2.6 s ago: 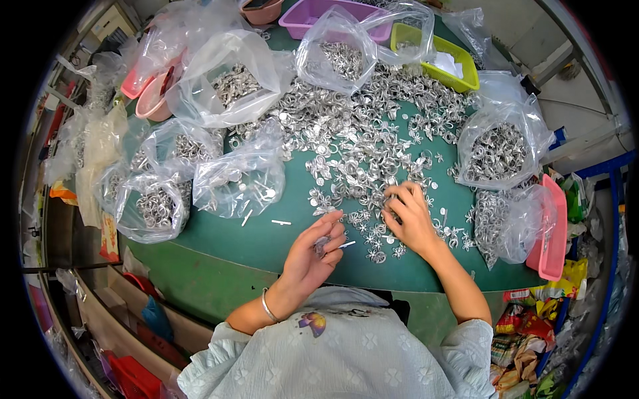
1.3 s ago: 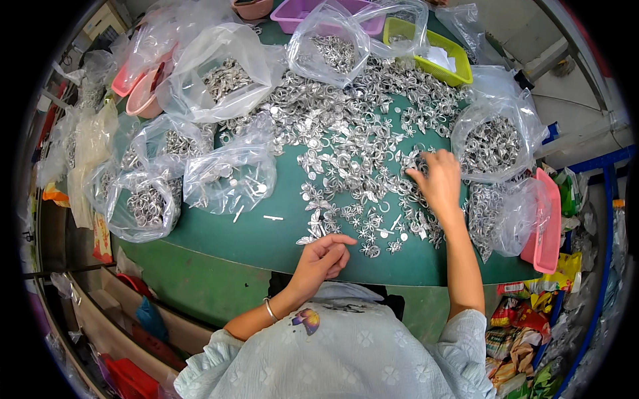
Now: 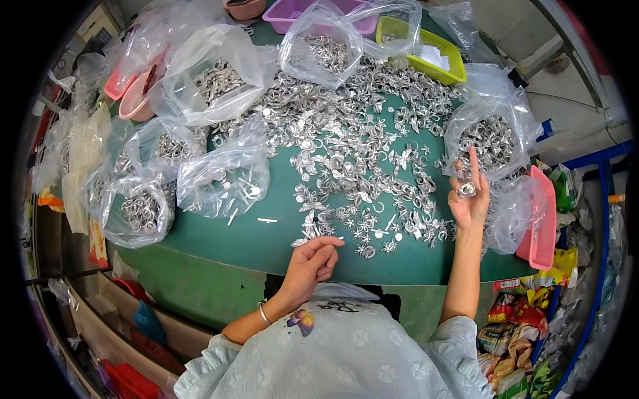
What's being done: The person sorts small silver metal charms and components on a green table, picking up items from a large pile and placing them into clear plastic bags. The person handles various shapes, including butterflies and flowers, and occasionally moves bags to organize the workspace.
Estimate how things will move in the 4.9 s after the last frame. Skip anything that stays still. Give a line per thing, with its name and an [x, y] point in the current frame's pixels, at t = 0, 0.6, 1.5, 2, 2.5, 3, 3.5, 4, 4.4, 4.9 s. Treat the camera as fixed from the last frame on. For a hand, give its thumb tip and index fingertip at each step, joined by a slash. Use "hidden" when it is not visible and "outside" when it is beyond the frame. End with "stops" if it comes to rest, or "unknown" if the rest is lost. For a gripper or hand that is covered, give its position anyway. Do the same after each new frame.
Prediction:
handful of silver rings: [465, 186] [428, 190] [446, 194] [450, 197] [443, 192] [434, 186] [372, 168] [403, 176] [418, 174] hidden
right hand: [482, 171]/[471, 155] [418, 193]/[421, 188] [443, 190]/[436, 190] [448, 195]/[439, 194] [411, 192]/[418, 174] [448, 162]/[433, 161] [357, 177]/[361, 169] [413, 161]/[395, 146] [431, 159]/[421, 153] [491, 137]/[498, 135]

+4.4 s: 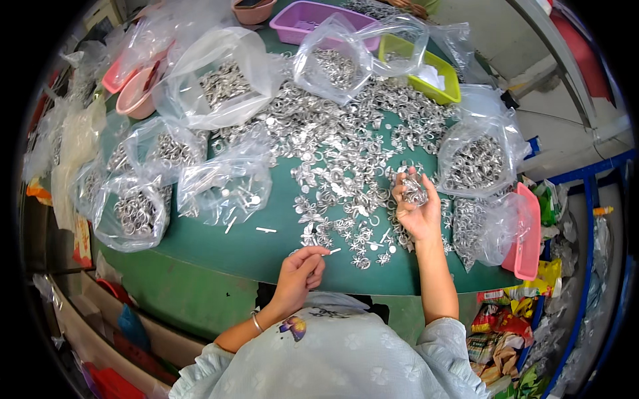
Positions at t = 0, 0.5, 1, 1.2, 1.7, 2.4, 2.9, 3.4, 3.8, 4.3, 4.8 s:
handful of silver rings: hidden hidden hidden hidden hidden hidden hidden hidden [435, 183] [426, 197] [552, 234]
left hand: [318, 257]/[328, 253] [320, 259]/[329, 254] [310, 249]/[319, 244] [300, 247]/[308, 242] [290, 249]/[296, 243] [291, 244]/[298, 239] [290, 243]/[296, 239] [319, 245]/[329, 237] [329, 252]/[338, 247] stops
right hand: [425, 175]/[416, 170] [482, 156]/[488, 154] [360, 142]/[370, 124] [371, 161]/[372, 153] [408, 107]/[421, 101] [385, 134]/[392, 123] [364, 221]/[367, 203] [412, 153]/[416, 148] [428, 182]/[431, 173] [437, 194]/[424, 188] [544, 231]/[548, 228]

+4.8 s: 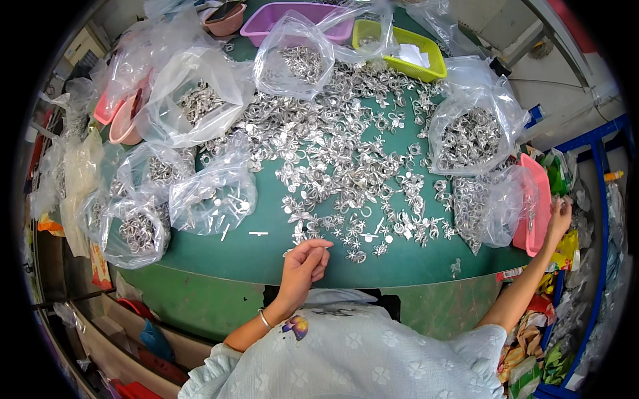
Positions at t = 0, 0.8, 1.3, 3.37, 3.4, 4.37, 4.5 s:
handful of silver rings: [562, 202] [410, 182] [410, 173] [389, 234] [389, 231] [392, 220] [391, 226]
left hand: [321, 249]/[330, 244] [317, 247]/[326, 242] [319, 246]/[327, 241] [371, 232]/[375, 234] [371, 228]/[375, 231] [373, 213]/[376, 228] [374, 216]/[370, 236]
right hand: [553, 201]/[557, 197] [397, 183]/[402, 181] [415, 167]/[410, 169] [392, 229]/[376, 219] [393, 229]/[376, 217] [391, 225]/[383, 217] [389, 226]/[381, 219]

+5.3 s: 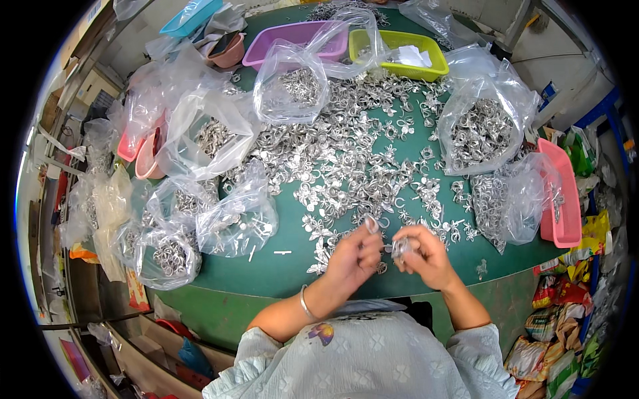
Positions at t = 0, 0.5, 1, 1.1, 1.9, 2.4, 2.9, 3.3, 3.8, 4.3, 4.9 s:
large clear plastic bag of silver rings: [482, 130] [482, 130] [482, 130] [482, 130] [482, 130] [482, 130] [482, 130] [482, 125] [492, 93] [487, 109] [486, 119]
handful of silver rings: [403, 248] [439, 205] [428, 190] [426, 187] [417, 166] [431, 203] hidden hidden hidden hidden hidden
left hand: [365, 217]/[368, 228] [342, 229]/[340, 225] [352, 247]/[355, 243] [357, 249]/[360, 244] [358, 257]/[363, 254] [361, 262]/[365, 259] [357, 265]/[362, 262] [357, 261]/[361, 258] [381, 228]/[383, 225] [363, 244]/[365, 242] [358, 262]/[361, 258]
right hand: [401, 254]/[395, 238] [429, 183]/[425, 190] [424, 184]/[422, 179] [429, 168]/[427, 157] [416, 162]/[416, 158] [433, 184]/[419, 182] [495, 133]/[508, 124] [457, 176]/[463, 166] [499, 119]/[495, 116] [466, 143]/[471, 144] [406, 195]/[414, 177]

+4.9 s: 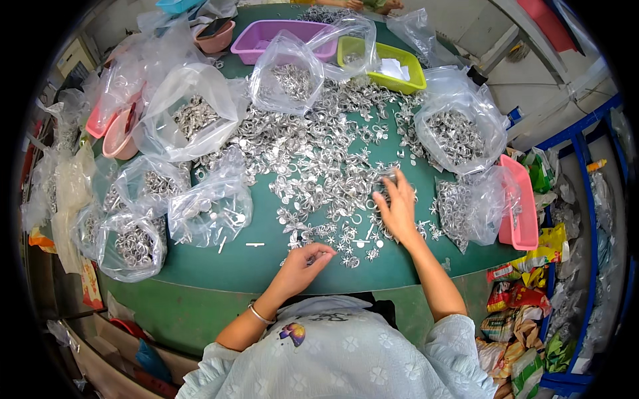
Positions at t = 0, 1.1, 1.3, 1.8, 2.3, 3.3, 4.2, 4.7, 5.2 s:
tangled cluster of silver rings: hidden [419, 203] [420, 204] [384, 228] [384, 236] [383, 244] [369, 239] [352, 242] [362, 257]
left hand: [330, 257]/[333, 254] [349, 263]/[351, 260] [350, 264]/[352, 262] [372, 241]/[373, 232] [378, 249]/[378, 235] [373, 245]/[370, 248] [359, 235]/[360, 242] [335, 245]/[338, 251] [149, 181]/[146, 180]
right hand: [375, 196]/[383, 179] [415, 209]/[418, 199] [420, 207]/[418, 196] [400, 227]/[386, 218] [399, 236]/[392, 228] [392, 236]/[384, 233] [375, 231]/[370, 231] [361, 249]/[362, 243] [342, 261]/[340, 259]

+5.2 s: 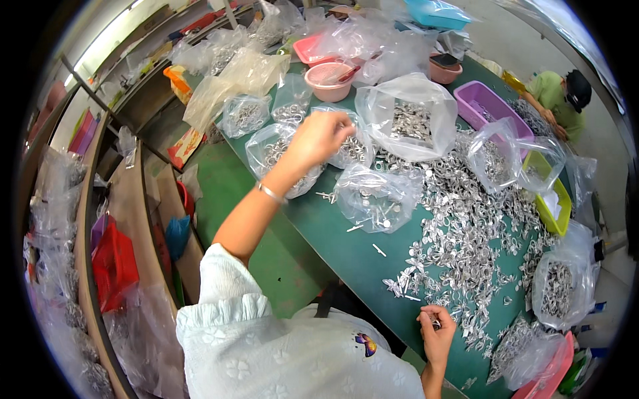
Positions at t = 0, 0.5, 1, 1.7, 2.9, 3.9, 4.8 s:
small bunch of silver rings: hidden hidden hidden hidden [491, 288] [464, 298] [461, 297]
left hand: [350, 135]/[346, 131] [415, 288]/[419, 292] [425, 310]/[431, 315] [420, 304]/[427, 309] [429, 298]/[436, 300] [452, 296]/[455, 294] [461, 280]/[452, 283]
right hand: [422, 314]/[422, 312] [487, 293]/[496, 281] [485, 284]/[491, 278] [488, 273]/[496, 265] [483, 286]/[493, 278] [458, 303]/[474, 287] [452, 301]/[471, 293]

